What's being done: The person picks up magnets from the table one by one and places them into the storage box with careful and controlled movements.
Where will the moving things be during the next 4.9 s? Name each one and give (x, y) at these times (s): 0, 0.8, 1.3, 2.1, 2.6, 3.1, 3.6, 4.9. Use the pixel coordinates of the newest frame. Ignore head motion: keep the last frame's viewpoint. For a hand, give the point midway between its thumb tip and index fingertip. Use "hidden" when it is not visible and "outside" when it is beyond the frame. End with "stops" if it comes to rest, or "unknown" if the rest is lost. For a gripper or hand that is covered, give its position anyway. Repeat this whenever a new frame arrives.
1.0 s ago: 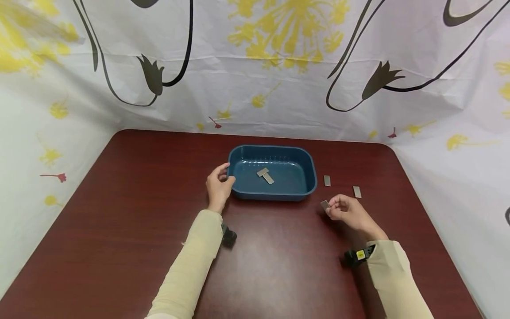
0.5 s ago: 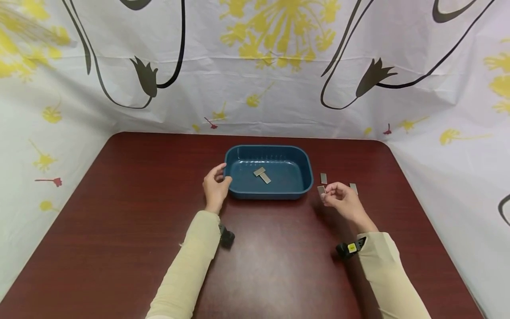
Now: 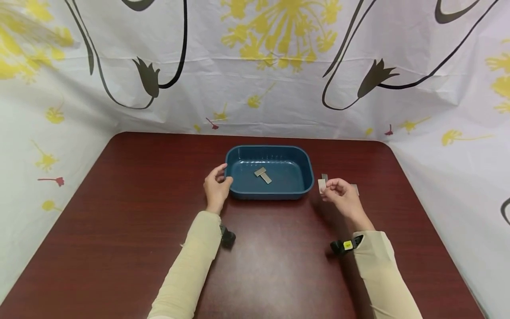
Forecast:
flat rectangular silver magnet: (322, 185) (309, 175) (303, 170) (290, 160) (288, 159) (284, 160) (283, 162) (271, 170)
right hand: (329, 189) (313, 177) (306, 171) (295, 163) (293, 161) (291, 161) stops

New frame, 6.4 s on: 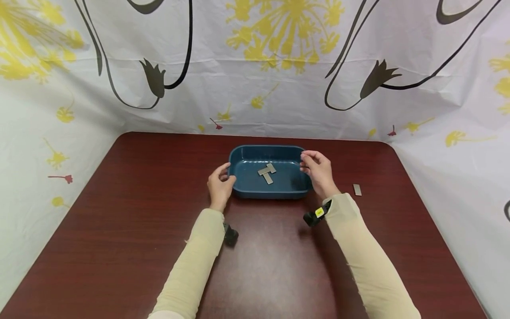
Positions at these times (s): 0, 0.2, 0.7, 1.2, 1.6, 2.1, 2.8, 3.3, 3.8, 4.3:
right hand: (307, 154) (316, 155) (332, 163) (339, 170) (336, 176) (336, 179) (334, 179) (332, 180) stops

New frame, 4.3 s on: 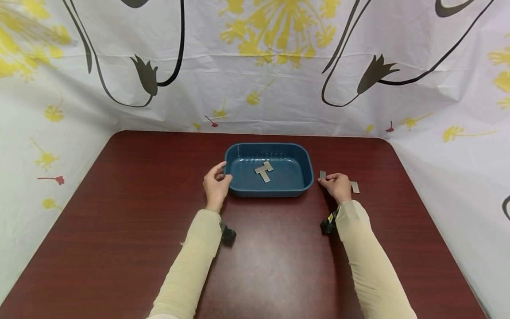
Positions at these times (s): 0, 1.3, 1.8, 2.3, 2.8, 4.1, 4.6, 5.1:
right hand: (327, 180) (330, 183) (329, 182) (329, 182) (330, 181) (331, 182) (333, 176) (330, 169)

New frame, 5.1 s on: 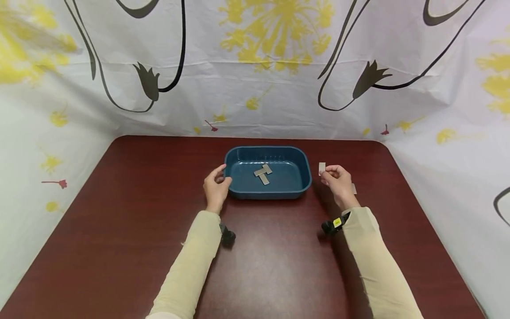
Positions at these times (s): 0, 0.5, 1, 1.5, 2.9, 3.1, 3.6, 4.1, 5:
flat rectangular silver magnet: (322, 168) (318, 164) (309, 161) (299, 159) (284, 162) (283, 162) (282, 163) (280, 167) (279, 171)
right hand: (327, 171) (322, 166) (314, 163) (305, 162) (289, 164) (289, 164) (287, 165) (286, 167) (284, 173)

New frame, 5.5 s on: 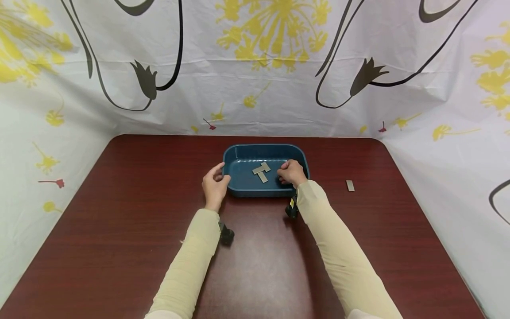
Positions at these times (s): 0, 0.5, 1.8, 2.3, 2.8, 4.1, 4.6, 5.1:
right hand: (284, 170) (285, 168) (283, 156) (289, 155) (301, 157) (329, 168) (338, 172) (345, 176)

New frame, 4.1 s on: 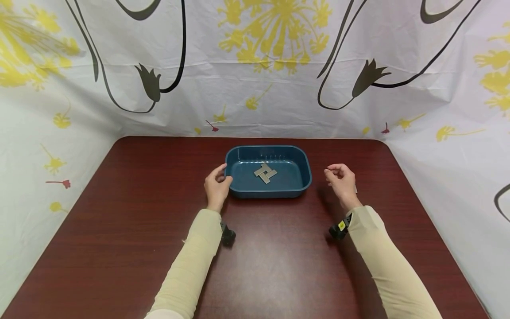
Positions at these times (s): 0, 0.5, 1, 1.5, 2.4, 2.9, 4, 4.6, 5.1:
right hand: (331, 169) (340, 173) (347, 177) (353, 183) (359, 187) (359, 188) (356, 189) stops

